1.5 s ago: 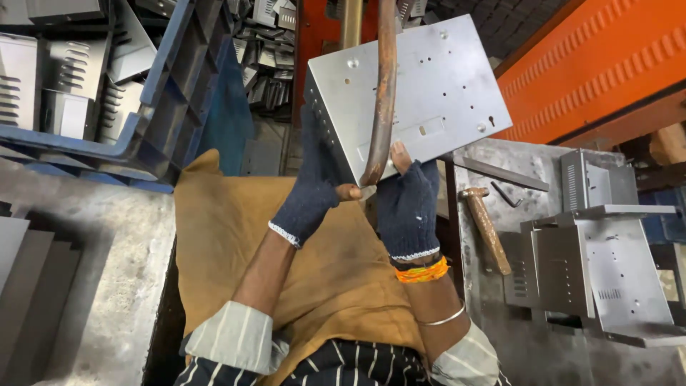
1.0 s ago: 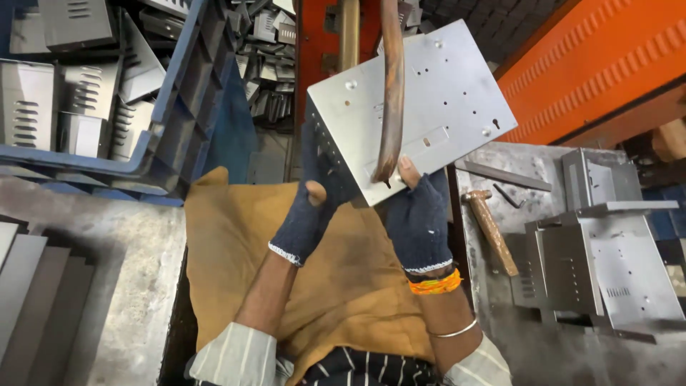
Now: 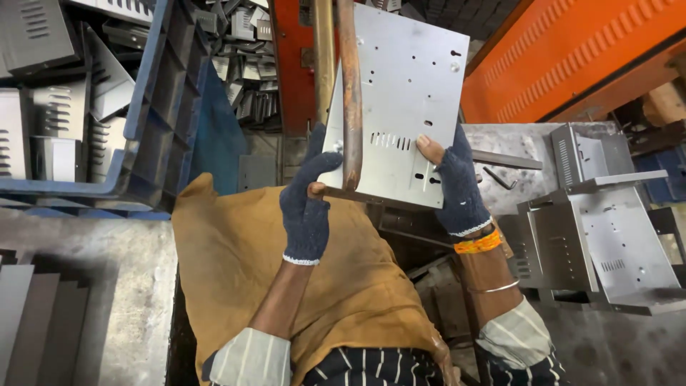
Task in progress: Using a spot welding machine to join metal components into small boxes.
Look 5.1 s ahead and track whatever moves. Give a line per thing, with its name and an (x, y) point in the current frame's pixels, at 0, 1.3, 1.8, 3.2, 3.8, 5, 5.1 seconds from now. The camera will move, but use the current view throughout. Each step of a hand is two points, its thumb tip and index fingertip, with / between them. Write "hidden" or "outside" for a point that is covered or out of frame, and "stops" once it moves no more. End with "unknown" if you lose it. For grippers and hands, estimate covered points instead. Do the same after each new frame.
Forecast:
perforated sheet-metal box chassis: (394, 107) (378, 112) (328, 112) (426, 157) (415, 157) (274, 210) (264, 179)
left hand: (322, 176)/(335, 161) (342, 199)/(305, 149) (264, 200)/(263, 174) (339, 188)/(311, 114) (336, 199)/(319, 137) (337, 183)/(311, 199) (330, 157)/(307, 166)
right hand: (424, 142)/(427, 110) (414, 127)/(402, 105) (364, 139)/(366, 108) (358, 149)/(383, 172) (362, 173)/(375, 176) (384, 204)/(383, 168) (356, 206)/(363, 141)

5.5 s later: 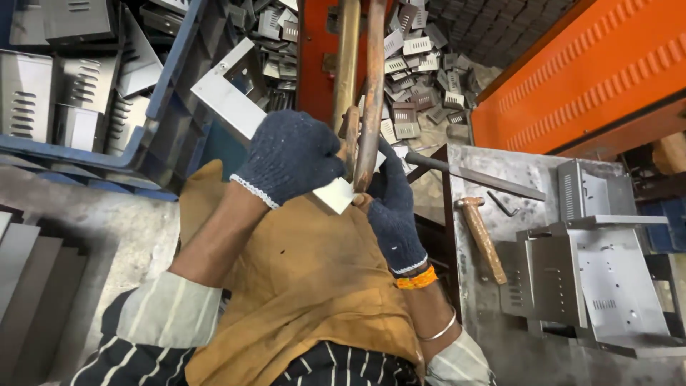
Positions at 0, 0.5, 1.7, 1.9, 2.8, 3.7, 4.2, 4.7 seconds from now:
perforated sheet-metal box chassis: (284, 139) (293, 130) outside outside (552, 310) stops
perforated sheet-metal box chassis: (4, 225) (4, 225) (4, 225) (4, 225) (4, 225) (7, 285) outside (230, 244)
left hand: (336, 159)/(326, 154) (338, 160)/(330, 153) (530, 358)/(554, 333) (496, 318)/(507, 307) (350, 224)/(350, 214) (91, 253)/(23, 266) (58, 279)/(30, 255) (122, 106)/(102, 88)
right hand: (357, 200)/(376, 141) (394, 164)/(379, 146) (675, 282)/outside (625, 264)/(657, 269) (375, 235)/(381, 222) (183, 299)/(183, 292) (85, 306)/(14, 253) (291, 257)/(284, 230)

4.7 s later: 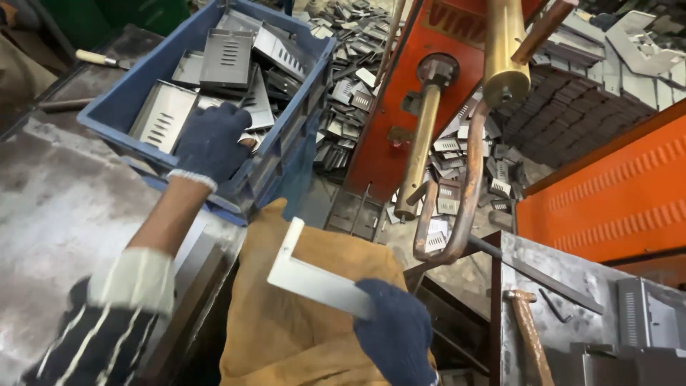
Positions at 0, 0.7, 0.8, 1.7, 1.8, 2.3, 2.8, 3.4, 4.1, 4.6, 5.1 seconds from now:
perforated sheet-metal box chassis: (327, 284) (350, 283) (350, 285) (554, 218) (617, 240) (495, 265) (487, 278) (503, 279) (538, 204) (528, 195) (527, 244)
small louvered metal side panel: (227, 58) (229, 79) (230, 98) (235, 168) (281, 210) (363, 257) (393, 273) (406, 268) (422, 200) (416, 201) (432, 279)
left hand: (252, 145)/(243, 130) (261, 135)/(245, 127) (261, 122)/(235, 124) (238, 173)/(253, 168) (283, 207)/(301, 203) (346, 239)/(365, 264) (381, 252)/(393, 268) (389, 247)/(406, 254) (436, 246)/(398, 189) (430, 242)/(395, 189) (393, 230)/(387, 192)
right hand: (360, 309)/(361, 282) (368, 324)/(381, 292) (369, 326)/(380, 294) outside/(453, 359) (478, 359)/(480, 334) (476, 293)/(469, 271) (454, 314)/(457, 288) (457, 314)/(469, 290) (479, 237)/(477, 219) (470, 238)/(475, 219) (502, 276)/(497, 247)

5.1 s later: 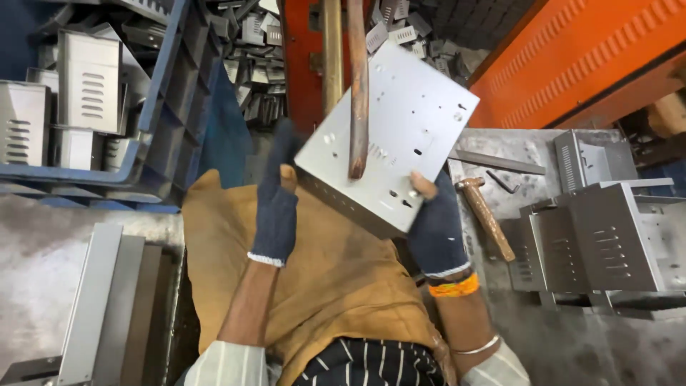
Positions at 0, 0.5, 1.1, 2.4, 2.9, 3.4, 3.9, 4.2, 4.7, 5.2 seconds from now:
perforated sheet-metal box chassis: (388, 137) (403, 117) (397, 116) (361, 109) (314, 106) (356, 164) (406, 148) (407, 153) (399, 141) (317, 242)
small louvered metal side panel: (345, 204) (376, 200) (377, 205) hidden hidden (317, 189) (330, 163) (331, 170) (323, 151) hidden
left hand: (292, 168)/(281, 129) (328, 166)/(345, 151) (328, 186)/(337, 165) (316, 202)/(300, 156) (261, 193)/(252, 157) (314, 184)/(285, 163) (348, 188)/(319, 119) (346, 197)/(320, 123) (332, 169)/(325, 115) (226, 225)/(256, 205)
right hand: (415, 176)/(410, 148) (427, 151)/(426, 123) (425, 152)/(427, 121) (402, 139)/(392, 108) (361, 135)/(361, 108) (402, 171)/(419, 148) (373, 146)/(390, 164) (367, 148)/(388, 170) (359, 128)/(376, 145) (387, 217)/(381, 233)

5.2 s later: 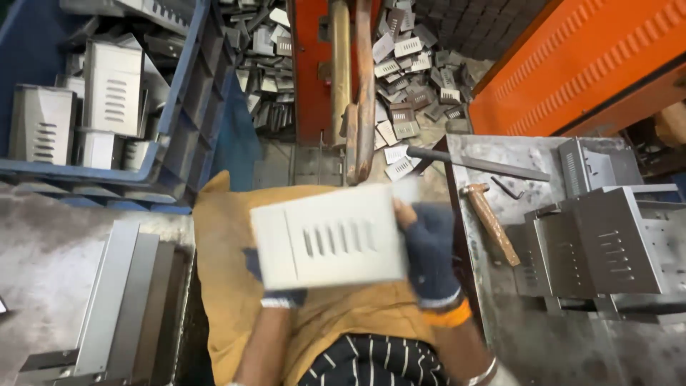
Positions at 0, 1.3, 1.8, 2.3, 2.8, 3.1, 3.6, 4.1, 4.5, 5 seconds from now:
perforated sheet-metal box chassis: (330, 236) (300, 122) (314, 111) (314, 193) outside outside (632, 226) stops
perforated sheet-metal box chassis: (105, 300) (105, 300) (105, 300) (105, 300) (105, 300) (105, 300) (105, 300) (105, 300) (76, 300) (259, 213)
left hand: (242, 219)/(271, 201) (345, 131)/(319, 134) (354, 117)/(337, 118) (348, 178)/(338, 185) (613, 338)/(658, 319) (583, 341)/(576, 332) (505, 250)/(507, 241) (198, 256)/(159, 245) (106, 297)/(69, 271) (111, 144)/(99, 131)
right hand: (399, 211)/(393, 227) (365, 187)/(381, 134) (413, 146)/(393, 119) (414, 178)/(387, 174) outside outside (620, 247)/(618, 254) (269, 283)/(273, 276) (177, 310)/(163, 287) (289, 243)/(295, 219)

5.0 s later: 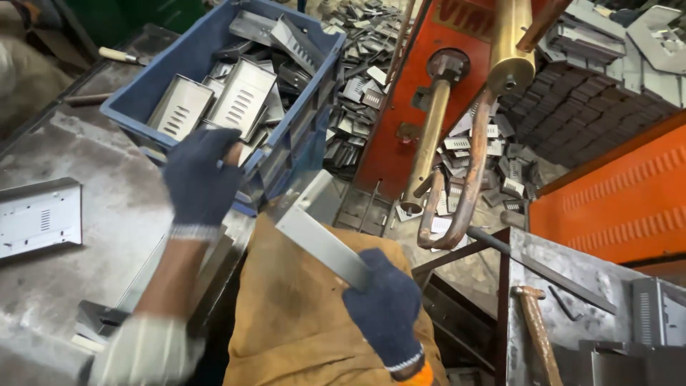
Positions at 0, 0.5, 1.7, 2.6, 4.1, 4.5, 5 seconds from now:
perforated sheet-metal box chassis: (327, 244) (338, 269) (481, 235) (480, 256) (500, 182) stops
small louvered metal side panel: (241, 99) (268, 105) (353, 227) (396, 258) (423, 183) (423, 181) (421, 191)
left hand: (239, 147)/(235, 135) (268, 129)/(265, 128) (351, 235)/(381, 230) (382, 242)/(399, 257) (443, 233)/(409, 178) (441, 226)/(406, 179) (410, 216)/(410, 184)
right hand: (344, 282)/(358, 262) (356, 298)/(372, 277) (491, 270)/(481, 248) (466, 298)/(467, 274) (486, 223)/(484, 205) (483, 218)/(483, 201) (480, 224)/(484, 207)

